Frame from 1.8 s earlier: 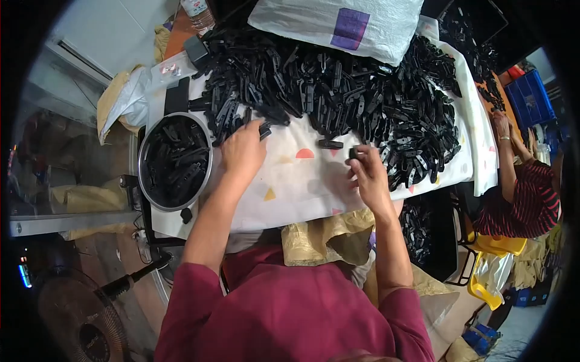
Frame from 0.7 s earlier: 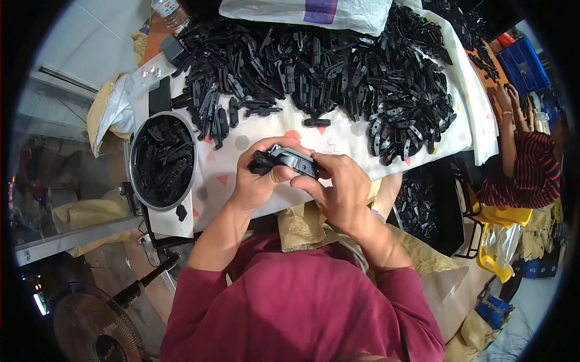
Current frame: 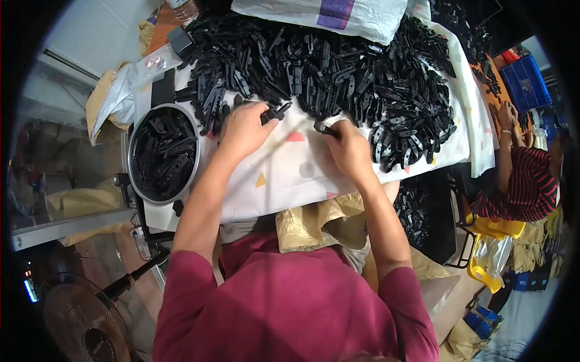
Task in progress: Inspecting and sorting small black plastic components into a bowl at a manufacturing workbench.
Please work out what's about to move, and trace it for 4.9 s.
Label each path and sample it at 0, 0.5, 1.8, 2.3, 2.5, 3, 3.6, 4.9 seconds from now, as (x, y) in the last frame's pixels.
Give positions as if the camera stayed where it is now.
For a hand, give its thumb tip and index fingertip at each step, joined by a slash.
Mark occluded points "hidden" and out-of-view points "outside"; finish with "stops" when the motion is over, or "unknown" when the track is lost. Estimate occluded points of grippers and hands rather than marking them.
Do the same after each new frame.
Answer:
bunch of black plastic clips: (272, 113) (297, 142) hidden hidden hidden hidden hidden hidden
small black plastic piece: (326, 129) (313, 153) hidden hidden hidden hidden hidden hidden
bunch of black plastic clips: hidden hidden hidden (316, 142) (322, 136) (313, 154) (251, 102) (287, 137)
small black plastic piece: hidden hidden (359, 124) (320, 150) (317, 157) hidden hidden hidden
left hand: (270, 120)/(267, 112) (308, 152)/(309, 140) (261, 106)/(262, 97) (308, 138)/(316, 128) (307, 144)/(309, 136) (308, 169)/(308, 147) (251, 108)/(241, 101) (297, 155)/(294, 122)
right hand: (330, 139)/(335, 132) (326, 160)/(329, 153) (363, 130)/(369, 115) (326, 154)/(327, 141) (325, 163)/(333, 151) (321, 163)/(333, 143) (356, 132)/(364, 130) (330, 140)/(335, 121)

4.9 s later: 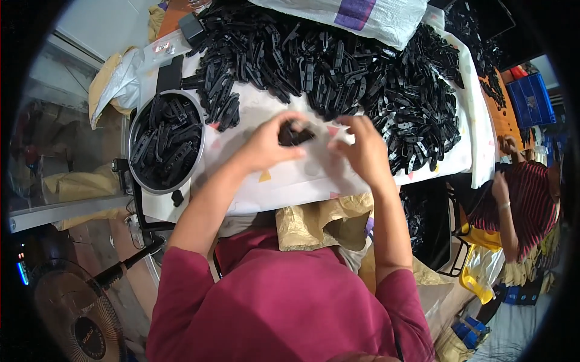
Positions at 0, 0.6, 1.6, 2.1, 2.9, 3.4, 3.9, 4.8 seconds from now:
round steel bowl: (167, 142) (167, 142) (167, 142) (167, 142) (167, 142) (164, 142) (169, 139) (394, 172)
brown paper sack: (323, 224) (323, 224) (323, 224) (323, 224) (323, 224) (323, 224) (323, 224) (335, 226)
bunch of black plastic clips: (294, 134) hidden (277, 129) (304, 142) (232, 135) hidden hidden hidden
small black plastic piece: hidden hidden (331, 132) (315, 148) hidden hidden hidden hidden
left hand: (303, 152)/(302, 120) (331, 99)/(321, 92) (295, 114)/(298, 112) (305, 143)/(310, 135) (235, 146)/(223, 126) (180, 149)/(160, 148) (200, 173)/(185, 158) (333, 215)/(330, 208)
right hand: (336, 140)/(343, 121) (354, 132)/(354, 125) (338, 138)/(336, 128) (324, 154)/(322, 139) (310, 175)/(321, 124) (229, 139)/(230, 131) (208, 131)/(209, 123) (437, 213)/(435, 191)

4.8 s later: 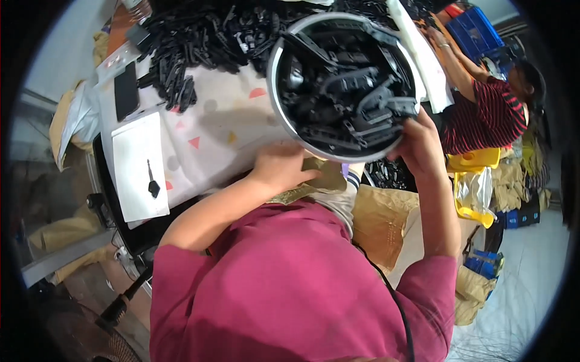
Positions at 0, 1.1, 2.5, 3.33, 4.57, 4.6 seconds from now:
round steel bowl: (343, 88) (323, 183) (322, 159) (132, 148) stops
brown paper sack: (313, 181) (275, 165) (292, 187) stops
patterned white tablecloth: (237, 127) (237, 127) (237, 127) (255, 135) (265, 114) (265, 114)
heap of black plastic parts: (249, 36) (249, 36) (249, 36) (249, 36) (273, 53) (273, 52)
left hand: (305, 163)/(300, 157) (317, 122)/(305, 124) (299, 139)/(280, 109) (156, 61)/(141, 49) (258, 114)/(255, 106) (264, 122)/(261, 116)
right hand: (400, 118)/(391, 101) (360, 205)/(357, 186) (420, 142)/(395, 106) (393, 50)/(395, 50) (298, 93)/(309, 67) (295, 90)/(306, 64)

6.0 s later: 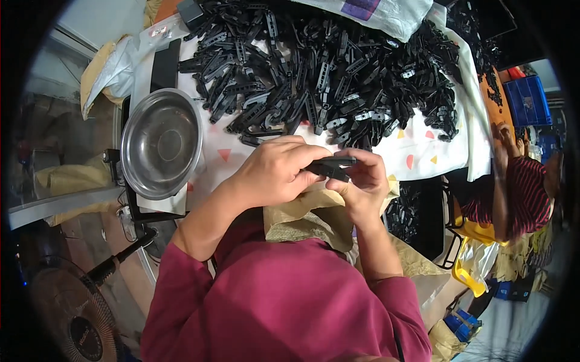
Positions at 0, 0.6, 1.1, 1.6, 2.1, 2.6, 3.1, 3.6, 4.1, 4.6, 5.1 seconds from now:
bunch of black plastic clips: (330, 167) (273, 132) (288, 135) (307, 139) (329, 151) (257, 121) (299, 112) (303, 110) (320, 134) (335, 143) (177, 128)
left hand: (314, 179)/(324, 154) (281, 139)/(279, 129) (284, 130)/(282, 130) (320, 144)/(323, 136) (330, 166)/(329, 137) (278, 126)/(269, 112) (302, 113)/(295, 103) (329, 123)/(329, 105) (334, 154)/(338, 129) (333, 164)/(339, 133) (182, 136)/(171, 112)
right hand: (330, 182)/(355, 156) (327, 132)/(330, 122) (325, 130)/(318, 118) (332, 161)/(339, 150) (333, 162)/(348, 135) (345, 135)/(342, 123) (337, 130)/(337, 121) (365, 122)/(358, 106) (346, 154)/(357, 143) (347, 159)/(356, 127) (364, 157)/(361, 138)

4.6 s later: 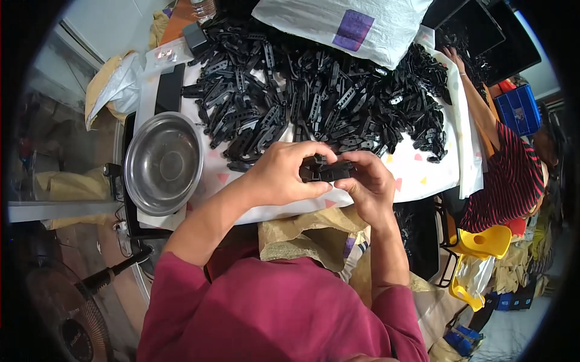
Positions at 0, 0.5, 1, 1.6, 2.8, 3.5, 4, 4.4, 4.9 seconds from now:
bunch of black plastic clips: (324, 169) (179, 150) (178, 167) stops
bunch of black plastic clips: hidden (248, 165) (260, 169) (270, 168) (303, 180) (268, 160) (309, 168) (323, 181) (300, 190)
small black plastic piece: hidden (346, 174) (324, 167) (333, 163) (307, 186) hidden hidden hidden hidden
left hand: (322, 189)/(327, 159) (184, 158)/(174, 135) (244, 177)/(245, 174) (262, 176)/(267, 165) (298, 192)/(291, 152) (259, 166)/(262, 160) (307, 162)/(313, 154) (324, 202)/(324, 169) (300, 204)/(304, 182)
right hand: (334, 183)/(343, 153) (353, 182)/(350, 163) (331, 173)/(329, 162) (346, 165)/(334, 159) (319, 198)/(325, 175) (336, 162)/(334, 152) (325, 183)/(336, 169) (330, 193)/(347, 187) (324, 195)/(327, 180)

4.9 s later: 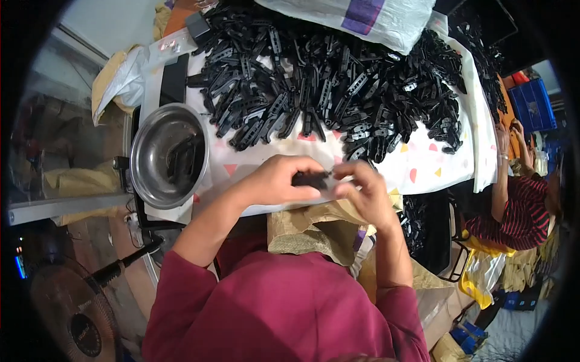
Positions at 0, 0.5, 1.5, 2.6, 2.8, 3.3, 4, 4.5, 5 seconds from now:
bunch of black plastic clips: (311, 179) (313, 172) (317, 155) hidden hidden hidden hidden hidden hidden
long black plastic clip: hidden hidden hidden (271, 129) (280, 135) (283, 142) (293, 138) (291, 143) (310, 161)
small black plastic piece: hidden hidden hidden hidden hidden hidden hidden (334, 134) (318, 166)
left hand: (311, 194)/(316, 171) (295, 126)/(292, 123) (325, 158)/(327, 139) (266, 141)/(256, 136) (272, 146)/(264, 141) (272, 154)/(272, 149) (289, 133)/(292, 135) (280, 135)/(287, 133) (310, 177)/(313, 149)
right hand: (336, 185)/(340, 170) (369, 148)/(363, 138) (335, 167)/(346, 152) (358, 137)/(358, 132) (332, 137)/(337, 130) (346, 147)/(351, 137) (357, 134)/(357, 129) (337, 146)/(332, 129) (327, 170)/(327, 154)

